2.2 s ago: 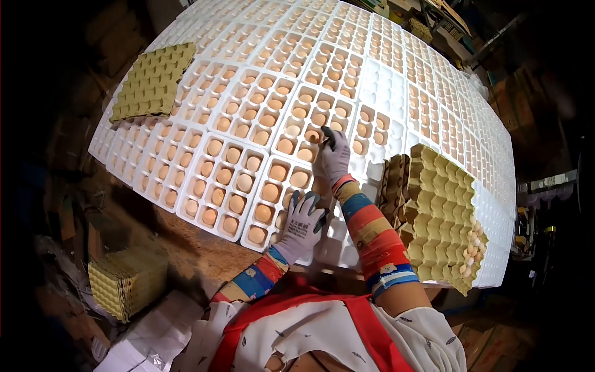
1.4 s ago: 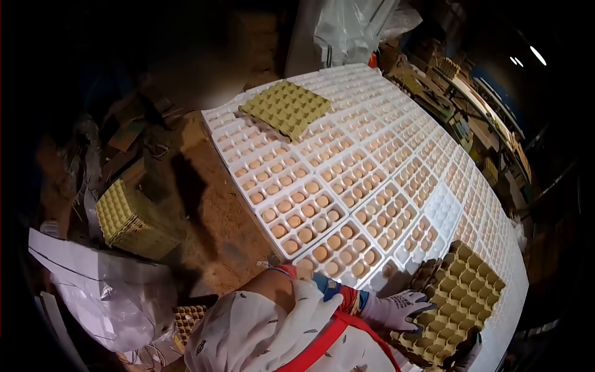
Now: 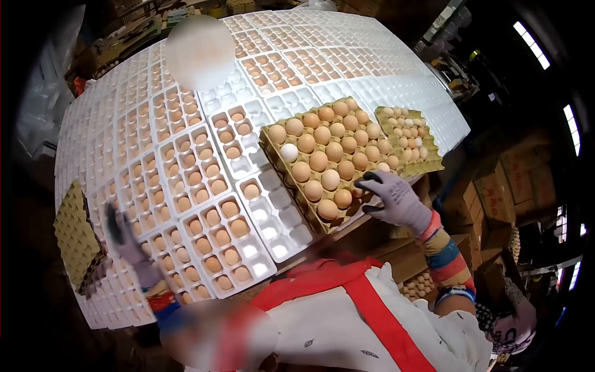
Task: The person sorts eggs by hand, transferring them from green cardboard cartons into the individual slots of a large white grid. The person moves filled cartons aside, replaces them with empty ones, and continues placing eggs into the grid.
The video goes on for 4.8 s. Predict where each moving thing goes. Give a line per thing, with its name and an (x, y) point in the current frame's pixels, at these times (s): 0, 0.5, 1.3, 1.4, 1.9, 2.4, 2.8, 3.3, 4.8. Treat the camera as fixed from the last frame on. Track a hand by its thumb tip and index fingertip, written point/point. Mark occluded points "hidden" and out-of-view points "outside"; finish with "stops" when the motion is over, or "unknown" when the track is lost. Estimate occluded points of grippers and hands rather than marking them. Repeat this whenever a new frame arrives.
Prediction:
handful of eggs: (327, 209) (330, 211) (299, 194) (295, 175) (244, 161) (195, 115) (208, 94) (216, 68) hidden
handful of eggs: hidden (395, 149) (342, 186) (347, 184) (321, 112) (235, 91) (221, 89) hidden hidden
left hand: (122, 222)/(111, 212) (331, 220)/(315, 201) (316, 195)/(292, 166) (316, 192)/(299, 163) (217, 153)/(248, 140) (192, 114)/(192, 116) (210, 96)/(206, 88) (217, 66)/(214, 61) (332, 165)/(320, 150)
right hand: (368, 206)/(362, 181) (392, 145)/(381, 137) (358, 203)/(350, 188) (360, 195)/(352, 180) (327, 91)/(301, 97) (233, 97)/(241, 88) (220, 90)/(219, 85) (232, 64)/(229, 59) (380, 134)/(368, 120)

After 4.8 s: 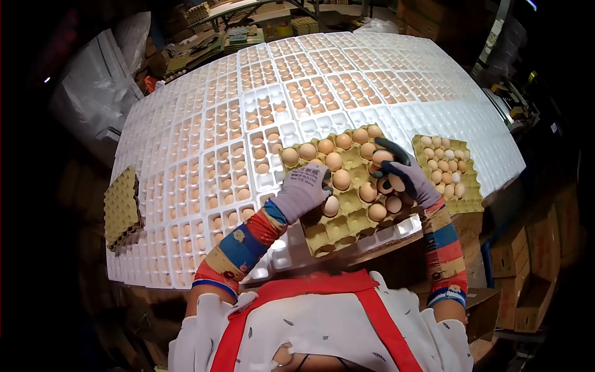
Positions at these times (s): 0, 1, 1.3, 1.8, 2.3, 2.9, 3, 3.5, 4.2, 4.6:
handful of eggs: (318, 171) (256, 137) (235, 132) (232, 102) hidden hidden hidden hidden hidden hidden
handful of eggs: (388, 171) (331, 121) (285, 97) (275, 84) hidden hidden hidden hidden hidden hidden
handful of eggs: hidden hidden hidden hidden hidden (289, 157) (289, 157) (291, 156) (331, 152) (325, 145)
handful of eggs: hidden hidden hidden hidden hidden hidden hidden (381, 132) (365, 128) (365, 124)
left hand: (330, 191)/(323, 176) (239, 126)/(259, 120) (223, 126)/(241, 123) (230, 102)/(232, 101) (251, 94)/(248, 90) (294, 112)/(294, 102) (292, 109)/(293, 97) (296, 167)/(294, 145) (338, 164)/(334, 149) (328, 155)/(320, 138)
right hand: (380, 165)/(373, 148) (342, 102)/(318, 107) (279, 91)/(283, 93) (270, 89)/(272, 83) (261, 81)/(258, 77) (362, 108)/(362, 101) (382, 146)/(385, 139) (382, 133)/(382, 129) (365, 139)/(353, 121) (360, 114)/(352, 117)

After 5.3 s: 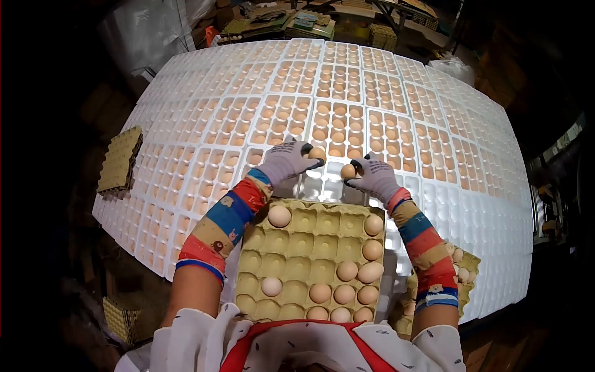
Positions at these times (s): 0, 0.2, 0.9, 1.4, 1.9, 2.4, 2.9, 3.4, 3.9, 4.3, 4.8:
handful of eggs: (315, 155) (316, 164) (288, 180) hidden hidden hidden hidden hidden hidden hidden hidden
handful of eggs: (351, 170) (339, 167) (351, 173) hidden hidden hidden hidden hidden hidden hidden hidden
handful of eggs: (279, 216) (279, 216) (279, 216) (280, 218) (256, 224) (293, 271) (348, 248) (273, 154) (332, 175) (346, 174) (400, 201)
handful of eggs: hidden hidden hidden (373, 223) (406, 228) (412, 257) (391, 259) (421, 220) (386, 190) (398, 168) hidden
left hand: (318, 163)/(306, 151) (319, 170)/(310, 156) (290, 175)/(302, 165) (279, 232)/(294, 196) (263, 228)/(270, 215) (302, 290)/(322, 250) (344, 266)/(348, 239) (274, 143)/(281, 149) (326, 185)/(335, 168) (356, 165)/(361, 169) (400, 206)/(405, 190)
right hand: (348, 183)/(355, 166) (346, 179)/(349, 159) (352, 180)/(351, 166) (364, 189)/(363, 183) (410, 220)/(400, 216) (414, 253)/(406, 226) (398, 265)/(393, 250) (420, 217)/(417, 208) (382, 205)/(387, 192) (393, 168)/(393, 156) (442, 189)/(438, 180)

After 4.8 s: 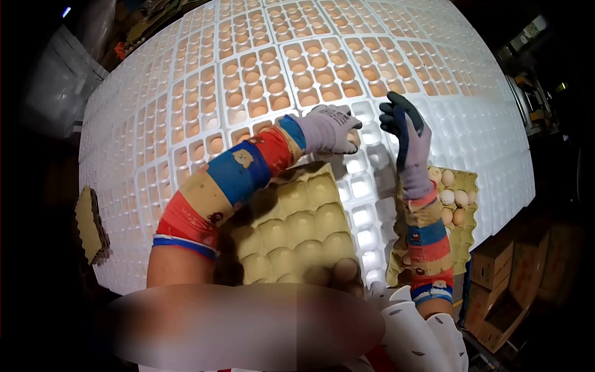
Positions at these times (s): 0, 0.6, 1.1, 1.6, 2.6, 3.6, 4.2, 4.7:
green cardboard egg tray: (284, 237) (284, 237) (284, 237) (284, 237) (284, 237) (284, 237) (179, 228) (123, 216)
handful of eggs: hidden (237, 301) (225, 324) (278, 326) hidden hidden hidden hidden
handful of eggs: hidden (345, 280) (312, 293) (351, 301) (383, 158) (369, 170) hidden hidden
left hand: (350, 148)/(353, 124) (234, 315)/(232, 292) (229, 320)/(239, 310) (296, 337)/(299, 308) (372, 181)/(364, 165) (271, 181)/(252, 157) (155, 303)/(153, 292) (125, 230)/(124, 223)
right hand: (398, 112)/(389, 100) (347, 286)/(355, 269) (315, 299)/(304, 281) (359, 308)/(354, 295) (385, 145)/(377, 128) (368, 174)/(366, 167) (329, 168)/(326, 154) (190, 367)/(164, 355)

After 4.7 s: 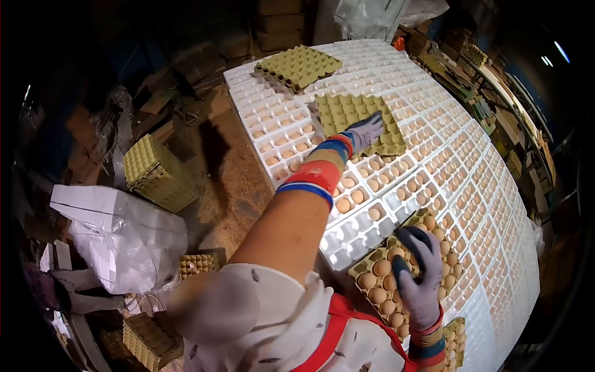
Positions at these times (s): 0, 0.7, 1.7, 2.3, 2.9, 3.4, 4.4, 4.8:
handful of eggs: hidden hidden hidden hidden (369, 282) (383, 267) (299, 225) (315, 202)
handful of eggs: hidden hidden hidden hidden hidden (401, 281) (395, 258) (368, 213)
left hand: (369, 136)/(372, 133) (443, 131)/(443, 131) (452, 189)/(453, 175) (463, 187)/(464, 170) (364, 285)/(376, 269) (376, 274)/(394, 258) (301, 219)/(305, 211) (333, 224)/(340, 210)
right hand: (395, 265)/(405, 235) (304, 341)/(300, 293) outside/(248, 352) (405, 330)/(404, 316) (365, 301)/(379, 294) (387, 295)/(402, 283) (397, 262)/(405, 249) (358, 224)/(361, 214)

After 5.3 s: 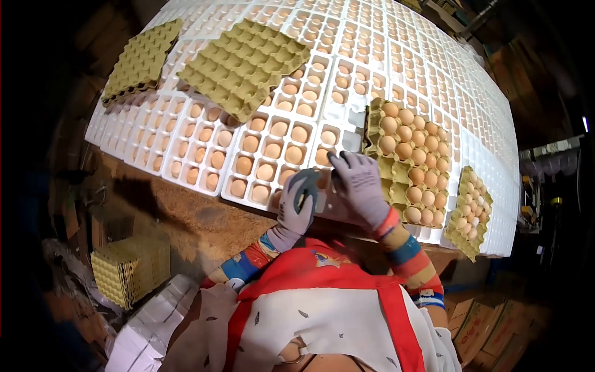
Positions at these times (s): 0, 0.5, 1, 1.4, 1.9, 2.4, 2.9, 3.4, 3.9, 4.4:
green tray of pale eggs: (470, 212) (470, 212) (470, 212) (470, 212) (470, 212) (470, 212) (470, 212) (472, 214) (490, 190) (460, 113)
handful of eggs: hidden hidden (375, 120) (392, 122) (391, 106) (466, 151) (467, 138) hidden hidden hidden
handful of eggs: hidden (435, 179) (421, 137) (439, 123) (464, 145) (476, 151) (484, 148) hidden hidden hidden
left hand: (315, 194)/(312, 176) (383, 174)/(383, 145) (388, 110)/(383, 107) (392, 126)/(389, 109) (393, 116)/(395, 98) (469, 154)/(467, 142) (473, 143)/(470, 136) (466, 197)/(457, 179) (484, 178)/(479, 159) (454, 91)/(448, 85)
right hand: (340, 177)/(337, 155) (425, 180)/(435, 165) (428, 142)/(426, 135) (441, 125)/(434, 107) (464, 150)/(467, 144) (477, 150)/(478, 141) (487, 145)/(486, 138) (486, 229)/(486, 226) (500, 206)/(497, 204) (475, 118)/(474, 121)

